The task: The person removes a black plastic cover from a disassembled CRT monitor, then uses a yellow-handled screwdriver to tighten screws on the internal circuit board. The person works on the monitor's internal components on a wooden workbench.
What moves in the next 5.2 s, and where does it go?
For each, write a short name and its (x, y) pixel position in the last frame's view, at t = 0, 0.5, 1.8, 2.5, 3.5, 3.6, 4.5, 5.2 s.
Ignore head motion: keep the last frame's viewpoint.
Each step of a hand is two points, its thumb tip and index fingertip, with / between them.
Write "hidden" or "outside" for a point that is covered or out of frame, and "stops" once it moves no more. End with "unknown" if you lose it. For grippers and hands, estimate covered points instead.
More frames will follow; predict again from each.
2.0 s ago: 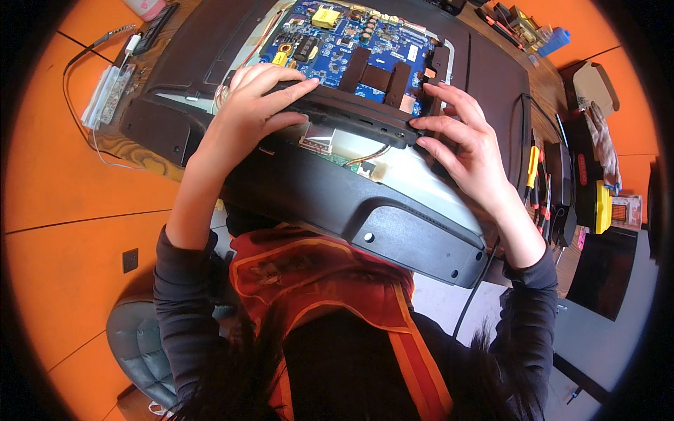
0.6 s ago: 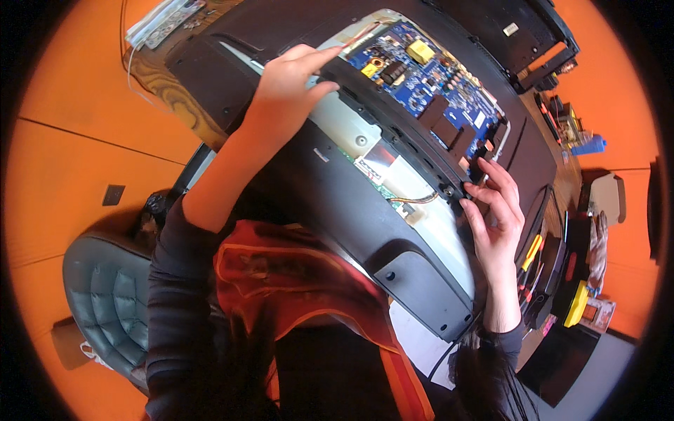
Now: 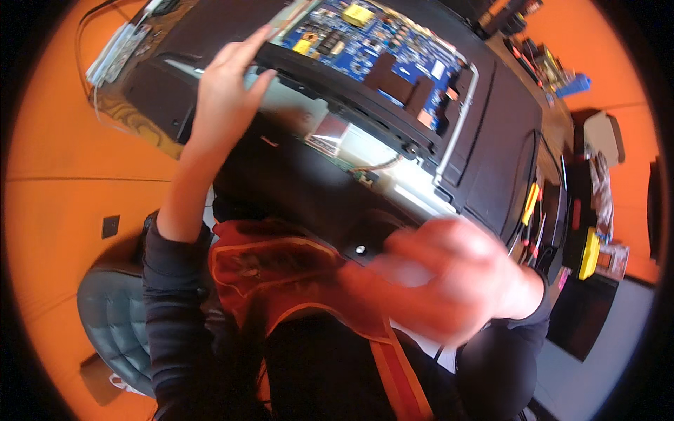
long black plastic port cover: (353, 97) (348, 99) (336, 92) (340, 98) (316, 86) (316, 85) (339, 92) (336, 91)
left hand: (270, 72)/(272, 24) (345, 170)/(358, 153) (374, 139)/(403, 118) (381, 141)/(399, 116) (401, 149)/(413, 124) (405, 144)/(418, 112) (333, 142)/(322, 82) (285, 79)/(281, 49)
right hand: (385, 295)/(364, 283) (443, 256)/(428, 253) (418, 151)/(419, 136) (437, 157)/(439, 130) (425, 162)/(430, 141) (429, 163)/(433, 145) (438, 174)/(435, 150) (441, 173)/(432, 147)

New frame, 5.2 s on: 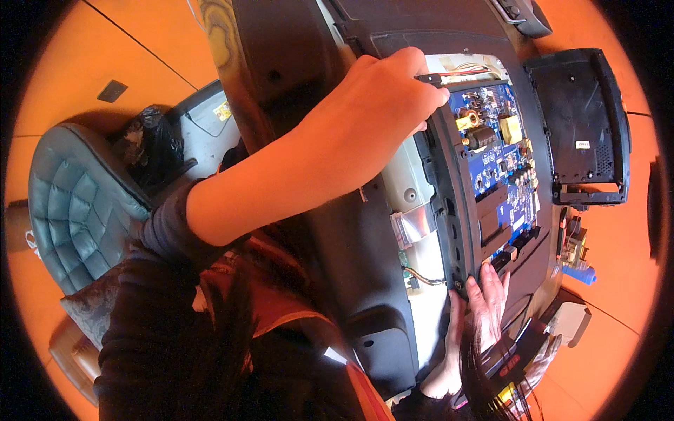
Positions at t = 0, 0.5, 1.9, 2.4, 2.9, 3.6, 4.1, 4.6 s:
long black plastic port cover: (451, 184) (452, 186) (451, 193) (452, 205) (450, 202) (453, 198) stops
left hand: (411, 121)/(436, 92) (415, 144)/(441, 96) (384, 119)/(434, 76) (389, 119)/(433, 78) (375, 107)/(425, 69) (409, 135)/(432, 79) (403, 138)/(435, 83) (403, 136)/(437, 85)
right hand: (453, 292)/(469, 277) (453, 288)/(470, 277) (455, 300)/(489, 280) (449, 297)/(483, 271) (449, 293)/(482, 268) (453, 278)/(474, 254) (449, 286)/(484, 258) (452, 281)/(457, 256)

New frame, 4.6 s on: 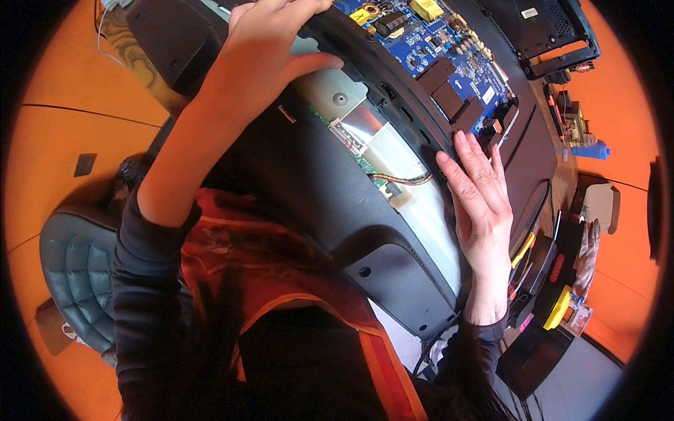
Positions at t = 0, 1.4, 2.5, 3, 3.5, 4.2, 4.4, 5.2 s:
left hand: (321, 62)/(325, 3) (354, 98)/(397, 70) unknown
right hand: (446, 185)/(434, 153) (443, 182)/(444, 143) (462, 182)/(474, 156) (463, 182)/(473, 155) (462, 183)/(473, 157) (460, 186)/(470, 161) (456, 190)/(464, 167) (442, 197)/(449, 168)

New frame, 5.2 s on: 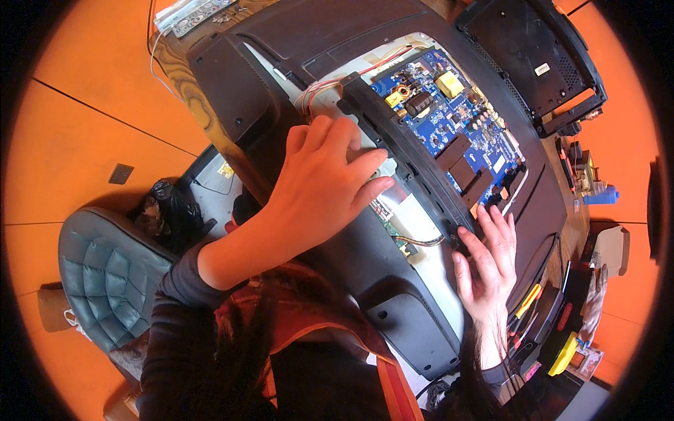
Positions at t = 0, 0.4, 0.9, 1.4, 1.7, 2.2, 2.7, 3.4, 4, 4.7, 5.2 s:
long black plastic port cover: (413, 160) (413, 160) (411, 159) (412, 160) (410, 161) (410, 170) (402, 172) (404, 175) (394, 180) (380, 184) (384, 183)
left hand: (378, 182)/(375, 159) (358, 143)/(372, 115) (364, 134)/(379, 111) (376, 138)/(386, 124) (379, 140)/(391, 126) (364, 135)/(380, 122) (356, 128)/(373, 116) (359, 129)/(373, 116) (348, 131)/(366, 119) (329, 137)/(355, 120) (334, 138)/(361, 121)
right hand: (453, 254)/(460, 230) (442, 258)/(453, 225) (442, 260)/(453, 225) (443, 258)/(452, 224) (443, 260)/(453, 226) (508, 254)/(524, 226) (474, 248)/(503, 209) (467, 235)/(486, 205) (479, 238)/(520, 204) (463, 239)/(504, 189) (464, 236)/(504, 191)

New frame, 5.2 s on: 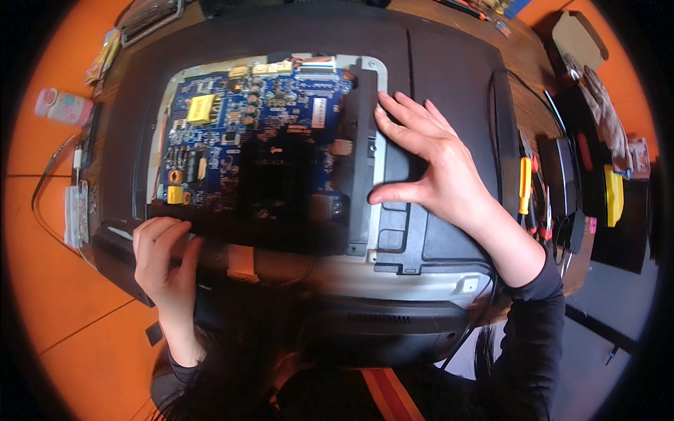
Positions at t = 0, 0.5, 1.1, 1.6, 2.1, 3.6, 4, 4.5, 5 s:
long black plastic port cover: (253, 234) (235, 227) stops
left hand: (192, 242)/(183, 225) (155, 112)/(161, 104) (170, 116)/(172, 99) (171, 118)/(173, 101) (179, 119)/(178, 102) (191, 114)/(193, 100) (199, 115)/(190, 104) (185, 120)/(179, 106) (168, 121)/(176, 82)
right hand: (373, 202)/(380, 112) (379, 202)/(382, 108) (371, 202)/(378, 114) (379, 212)/(381, 116) (387, 210)/(385, 123) unknown

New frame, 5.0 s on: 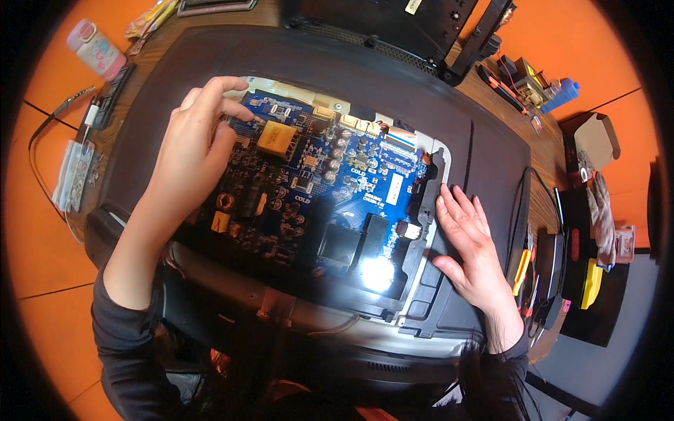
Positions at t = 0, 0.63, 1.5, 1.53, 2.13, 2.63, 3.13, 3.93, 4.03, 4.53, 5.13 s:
yellow-handled screwdriver: (520, 274) (520, 274) (520, 274) (520, 274) (520, 274) (520, 274) (520, 274) (520, 274) (520, 274) (520, 274) (522, 255)
left hand: (220, 126)/(244, 87) (262, 111)/(272, 84) (67, 158)/(68, 151) (71, 157)/(72, 148) (84, 152)/(85, 141) (103, 138)/(101, 132) (140, 115)/(140, 104) (41, 194)/(50, 183) (50, 262)/(59, 254) (124, 326)/(132, 325) (144, 375)/(150, 379)
right hand: (423, 266)/(435, 199) (452, 231)/(449, 183) (475, 208)/(475, 176) (479, 206)/(478, 177) (482, 218)/(480, 186) (494, 214)/(489, 186) (473, 229)/(479, 190) (420, 233)/(430, 181) (411, 274)/(423, 224) (526, 369)/(535, 359) (515, 250)/(518, 226)

